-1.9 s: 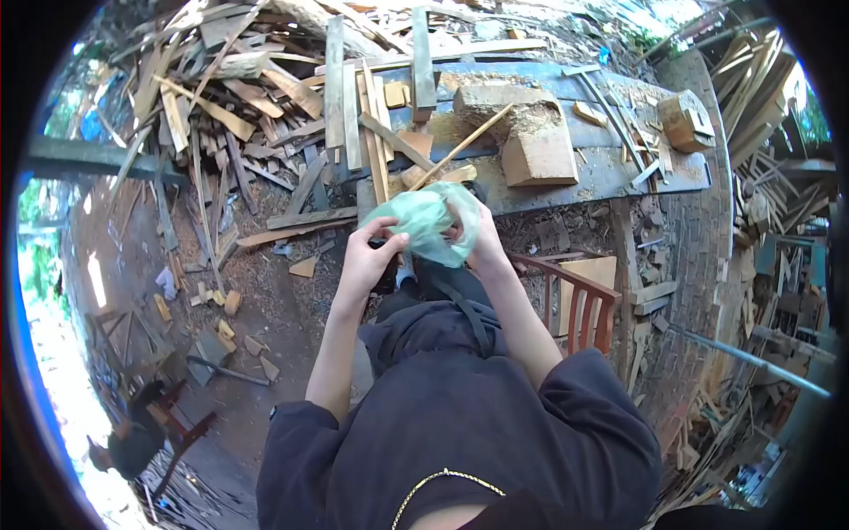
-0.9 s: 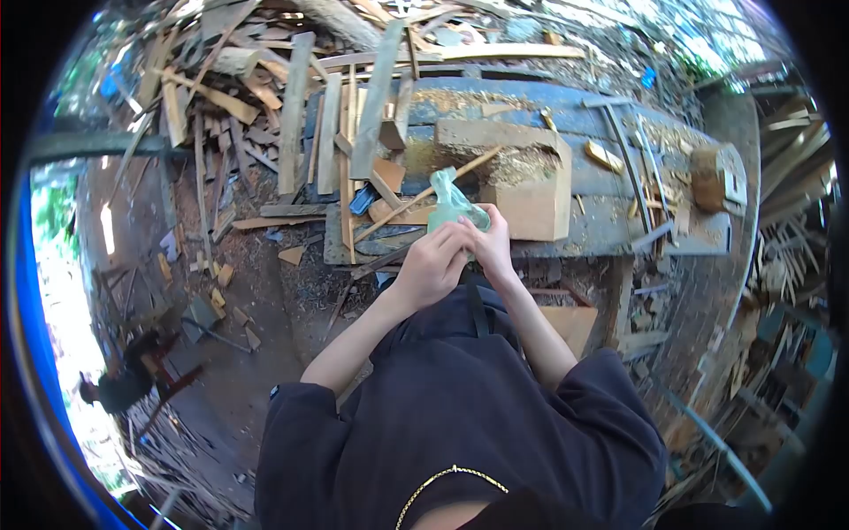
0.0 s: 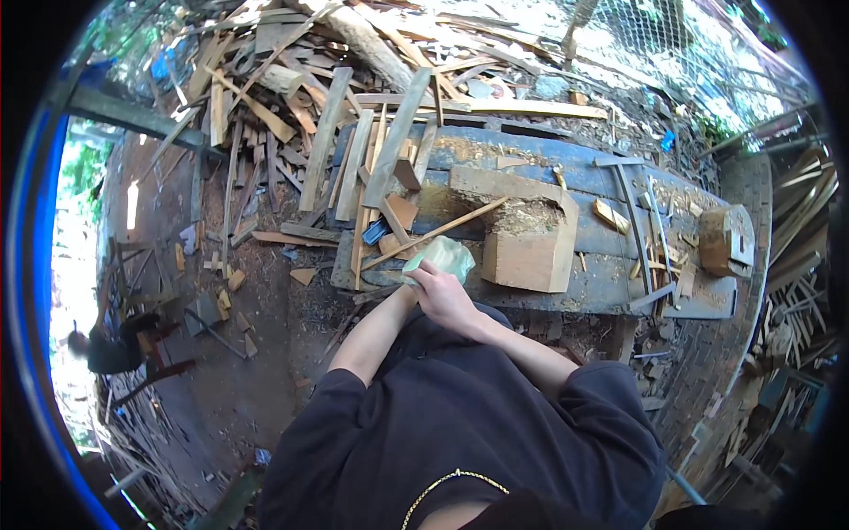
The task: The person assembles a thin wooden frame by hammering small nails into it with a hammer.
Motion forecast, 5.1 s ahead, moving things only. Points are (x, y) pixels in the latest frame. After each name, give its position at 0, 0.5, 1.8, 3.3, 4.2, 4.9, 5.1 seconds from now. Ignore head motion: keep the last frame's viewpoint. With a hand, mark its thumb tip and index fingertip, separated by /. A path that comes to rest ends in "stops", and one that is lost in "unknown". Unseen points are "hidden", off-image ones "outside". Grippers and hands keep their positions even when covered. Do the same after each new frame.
green plastic bag: (443, 260) (413, 270) (429, 268) (421, 237) (417, 264) stops
left hand: (460, 251)/(465, 237) (434, 257)/(447, 247) (457, 261)/(454, 261) (422, 245)/(425, 240) (302, 300)/(307, 293) (286, 291)/(290, 286) (300, 273)/(305, 270)
right hand: (414, 283)/(410, 274) (518, 266)/(514, 265) (491, 385)/(476, 397) (417, 256)/(425, 235) (309, 302)/(312, 296) (291, 292)/(295, 295) (308, 275)/(310, 280)

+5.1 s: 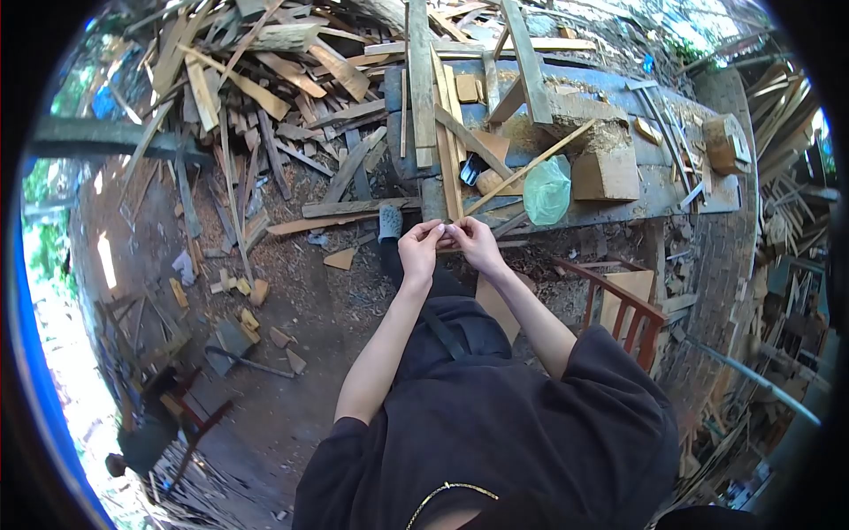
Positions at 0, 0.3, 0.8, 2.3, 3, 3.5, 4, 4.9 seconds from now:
claw hammer with wooden handle: hidden hidden hidden (499, 242) (423, 217) (379, 184) (380, 116) (377, 115)
left hand: (440, 225)/(440, 220) (414, 189)/(416, 187) (302, 164)/(302, 164) (391, 106)/(407, 98) (395, 102)/(403, 99) (394, 98)/(396, 97) (388, 74)/(389, 74) (391, 75)/(394, 75)
right hand: (449, 225)/(450, 231) (479, 173)/(478, 180) (484, 166)/(482, 175) (509, 223)/(513, 238) (426, 215)/(415, 217) (362, 183)/(363, 191) (367, 121)/(366, 126) (367, 120)/(365, 125)

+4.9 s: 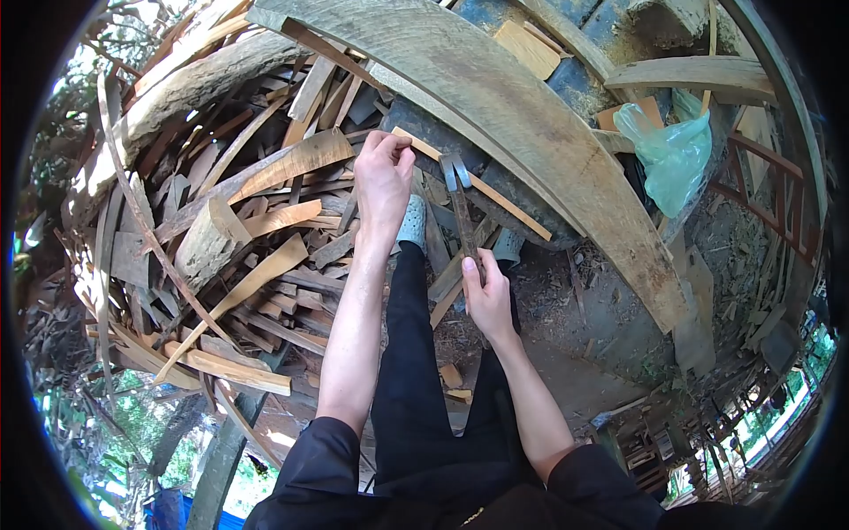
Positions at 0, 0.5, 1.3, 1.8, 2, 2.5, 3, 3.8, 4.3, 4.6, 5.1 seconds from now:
claw hammer with wooden handle: (464, 225) (462, 222) (461, 223) (462, 223) (464, 221) (462, 221) (465, 221) (459, 187) (460, 191) (473, 186) (468, 197)
left hand: (407, 147)/(407, 141) (400, 148)/(380, 109) (416, 149)/(412, 143) (408, 143)/(397, 131) (397, 148)/(383, 138) (412, 147)/(390, 121) (413, 143)/(388, 130) (408, 142)/(384, 134) (409, 144)/(386, 133) (410, 143)/(387, 129) (408, 143)/(399, 137)
right hand: (468, 258)/(465, 255) (465, 259)/(467, 255) (468, 259)/(472, 252) (469, 259)/(473, 251) (469, 258)/(473, 250) (468, 259)/(473, 252) (469, 259)/(473, 254) (470, 224)/(472, 218) (471, 225)/(474, 220) (483, 227)/(483, 222) (478, 233)/(476, 233)

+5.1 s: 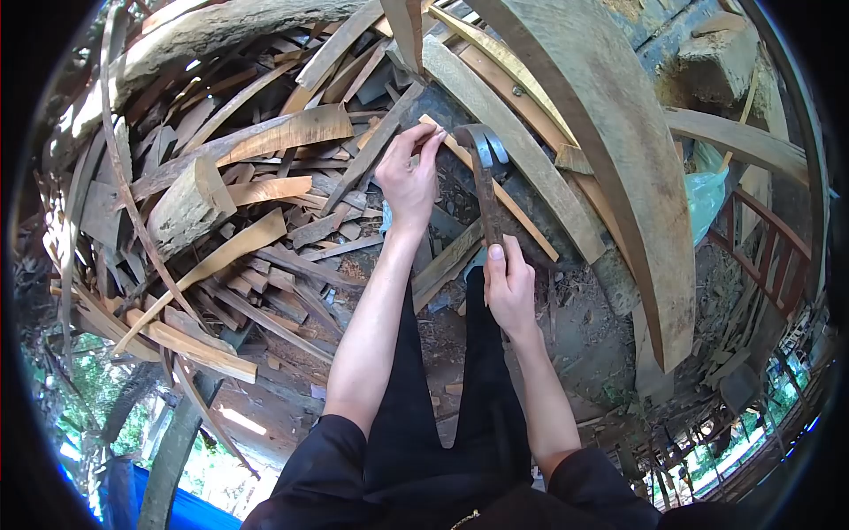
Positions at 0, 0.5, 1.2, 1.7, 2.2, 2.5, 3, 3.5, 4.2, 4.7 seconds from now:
claw hammer with wooden handle: (488, 205) (482, 211) (489, 204) (481, 198) (476, 198) (472, 198) (496, 205) (491, 210) (483, 227) (523, 320)
left hand: (438, 136)/(429, 127) (435, 139)/(435, 128) (442, 137)/(417, 112) (439, 139)/(417, 116) (438, 139)/(416, 117) (438, 140)/(415, 117) (435, 141)/(419, 121) (420, 112)/(411, 108) (446, 138)/(445, 127) (438, 156)/(429, 139)
right hand: (494, 246)/(489, 244) (488, 251)/(488, 245) (495, 248)/(491, 239) (493, 236)/(490, 232) (491, 239)/(491, 236) (488, 240)/(488, 237) (492, 251)/(489, 247) (487, 250)/(479, 246) (474, 261)/(483, 251) (519, 330)/(522, 316)

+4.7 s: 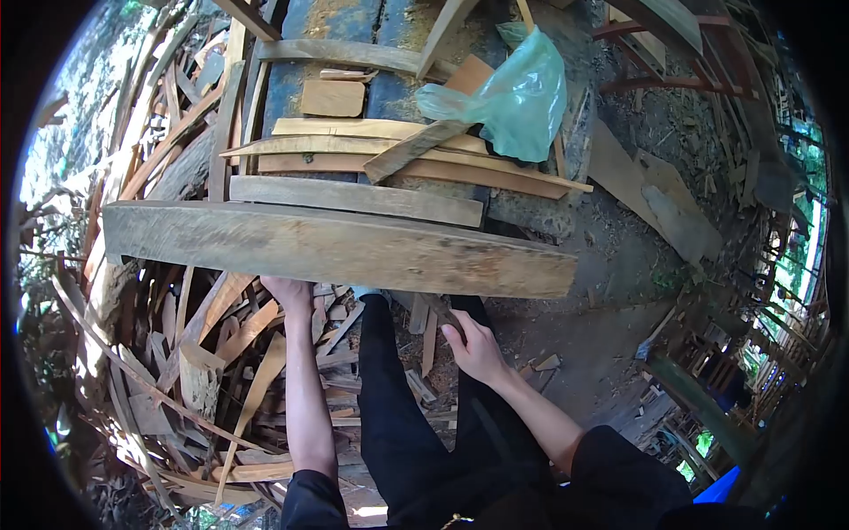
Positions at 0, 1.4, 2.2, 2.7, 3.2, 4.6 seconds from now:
green plastic bag: (515, 102) (515, 102) (628, 127) (628, 301) (662, 378) (733, 452)
claw hammer with wooden handle: (447, 315) (502, 305) (712, 145) (741, 298) (677, 457) hidden
left hand: (296, 249)/(285, 241) (392, 252)/(378, 233) (627, 146)/(621, 137) (665, 322)/(666, 314) (627, 381)/(629, 373) (742, 480)/(749, 465)
right hand: (445, 326)/(447, 312) (490, 314)/(502, 309) (680, 165)/(684, 172) (723, 357)/(726, 338) (670, 471)/(677, 451) (780, 446)/(786, 430)

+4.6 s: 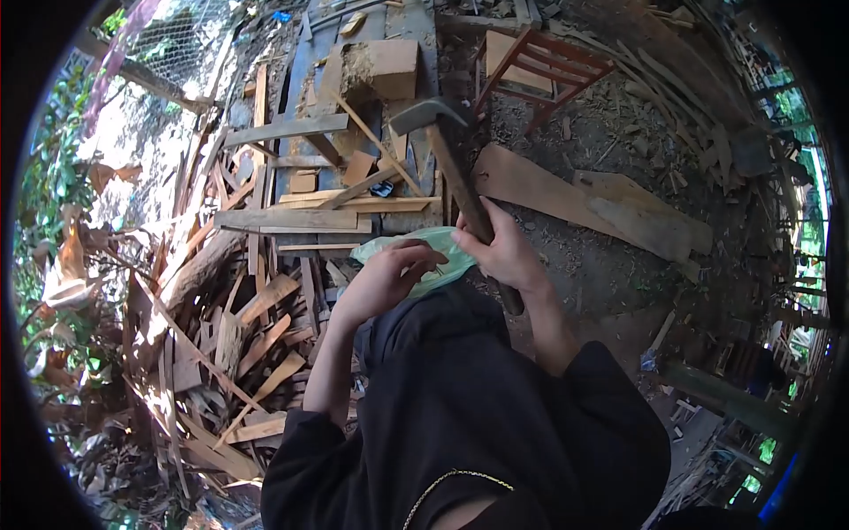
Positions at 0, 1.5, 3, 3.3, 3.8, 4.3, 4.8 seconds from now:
green plastic bag: (422, 257) (428, 232) (376, 152) stops
claw hammer with wooden handle: (464, 196) (468, 178) (367, 277) (324, 278) (317, 274) (318, 272) (310, 264)
left hand: (429, 269)/(439, 261) (437, 238)/(438, 229) (280, 250)/(278, 250) (280, 253)/(279, 252) (287, 260)/(283, 257) (297, 268)/(293, 266) (289, 256)/(281, 252)
right hand: (455, 234)/(462, 224) (460, 209)/(466, 206) (358, 289)/(365, 293) (318, 288)/(326, 287) (310, 276)/(317, 275) (311, 275)/(320, 272) (306, 271)/(313, 269)

